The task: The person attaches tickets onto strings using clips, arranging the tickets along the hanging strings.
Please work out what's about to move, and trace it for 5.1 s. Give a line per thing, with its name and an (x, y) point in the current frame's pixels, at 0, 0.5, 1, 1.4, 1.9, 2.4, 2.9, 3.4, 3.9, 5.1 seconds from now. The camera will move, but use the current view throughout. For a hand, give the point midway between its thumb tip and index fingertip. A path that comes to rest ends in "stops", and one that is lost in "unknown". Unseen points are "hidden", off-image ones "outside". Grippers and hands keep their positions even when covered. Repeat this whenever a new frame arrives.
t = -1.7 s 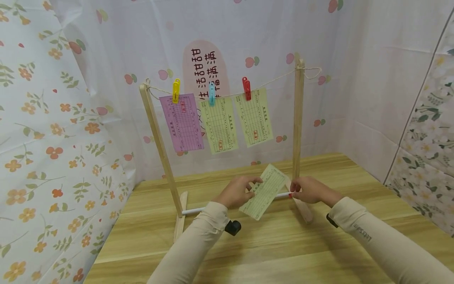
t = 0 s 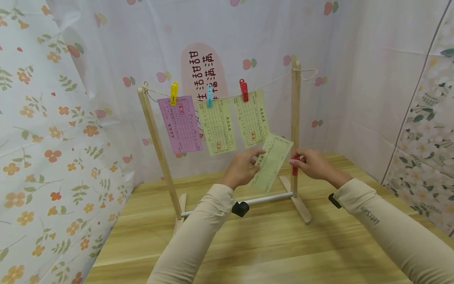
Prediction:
pale green paper ticket: (272, 162) (272, 153) (274, 144) (276, 137) (275, 129) (275, 123) (281, 118) (282, 116) (283, 115) (284, 111)
red plastic clip: (296, 166) (295, 156) (295, 146) (294, 140) (293, 130) (290, 119) (286, 100) (286, 86) (285, 76) (283, 76)
left hand: (266, 160) (267, 151) (269, 144) (271, 138) (273, 129) (273, 127) (273, 122) (272, 121) (272, 120) (274, 117)
right hand: (294, 164) (293, 153) (294, 144) (292, 137) (292, 126) (289, 114) (288, 96) (291, 79) (293, 69) (290, 66)

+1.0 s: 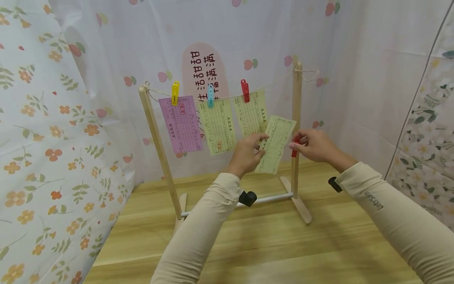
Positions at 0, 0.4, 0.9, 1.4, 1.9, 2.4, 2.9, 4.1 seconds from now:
pale green paper ticket: (275, 144) (277, 138) (276, 130) (276, 124) (282, 118) (283, 116) (284, 115) (285, 112)
red plastic clip: (296, 147) (295, 141) (294, 131) (291, 120) (287, 101) (288, 87) (287, 77) (285, 76)
left hand: (270, 144) (272, 138) (274, 130) (274, 127) (274, 123) (273, 121) (273, 121) (275, 117)
right hand: (295, 145) (293, 138) (293, 127) (291, 115) (289, 97) (292, 80) (295, 70) (291, 66)

